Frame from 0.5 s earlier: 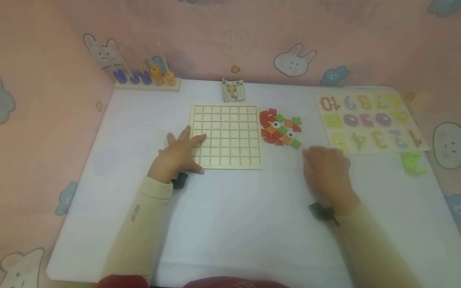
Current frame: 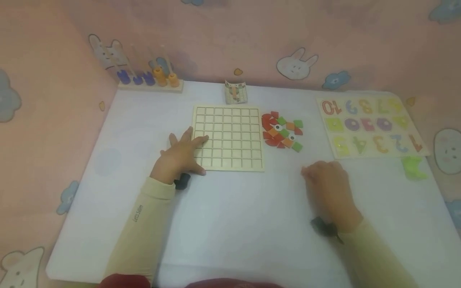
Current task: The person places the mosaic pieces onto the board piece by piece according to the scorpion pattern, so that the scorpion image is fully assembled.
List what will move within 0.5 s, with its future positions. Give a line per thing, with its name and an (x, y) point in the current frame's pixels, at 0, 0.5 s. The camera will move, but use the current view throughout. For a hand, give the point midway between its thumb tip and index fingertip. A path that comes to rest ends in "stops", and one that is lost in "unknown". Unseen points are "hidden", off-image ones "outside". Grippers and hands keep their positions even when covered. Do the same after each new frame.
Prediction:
orange square mosaic tile: (303, 170) (267, 194)
right hand: (308, 175) (274, 198)

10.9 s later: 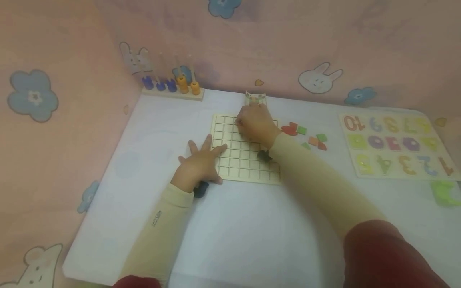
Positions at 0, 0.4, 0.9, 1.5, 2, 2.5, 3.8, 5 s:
red quarter-circle mosaic tile: (322, 146) (322, 146) (322, 146) (323, 146) (324, 145) (323, 146) (322, 147) (284, 130)

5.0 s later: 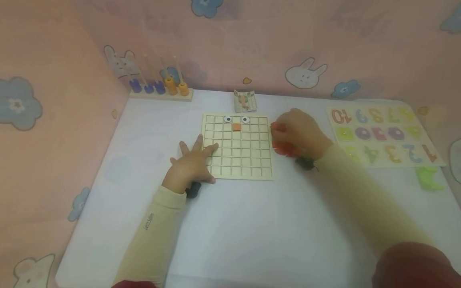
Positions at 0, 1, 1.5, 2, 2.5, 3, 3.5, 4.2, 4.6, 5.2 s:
red quarter-circle mosaic tile: (273, 126) (262, 128) stops
red quarter-circle mosaic tile: (282, 128) (282, 128) (282, 128) (282, 128) (283, 128) (284, 130) (285, 131) (285, 131) (284, 131) (250, 142)
right hand: (282, 134) (270, 132) (271, 129) (292, 126) (289, 132) (291, 136) (291, 136) (290, 136) (289, 135) (258, 145)

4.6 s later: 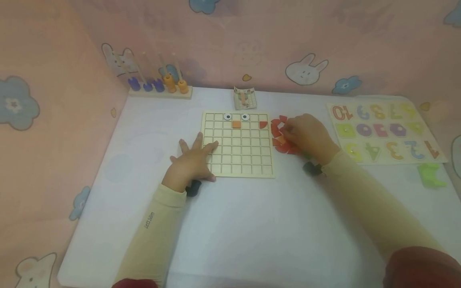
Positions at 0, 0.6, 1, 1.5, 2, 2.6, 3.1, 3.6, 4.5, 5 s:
red quarter-circle mosaic tile: (284, 129) (250, 140) (244, 141) stops
right hand: (290, 133) (258, 143) (255, 145) (255, 144) (255, 143) (253, 143) (254, 141) (267, 136) (303, 142) (303, 143)

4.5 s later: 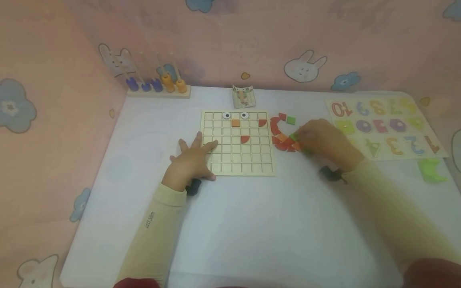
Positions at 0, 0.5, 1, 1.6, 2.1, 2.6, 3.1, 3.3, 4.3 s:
green square mosaic tile: (295, 137) (296, 136) (269, 127) (244, 131) stops
green square mosaic tile: (291, 120) (291, 120) (291, 120) (291, 120) (291, 120) (291, 120) (291, 120) (291, 120) (272, 118)
right hand: (303, 139) (303, 141) (275, 134) (255, 135) (254, 137) (259, 129) (297, 121) (306, 124) (279, 124)

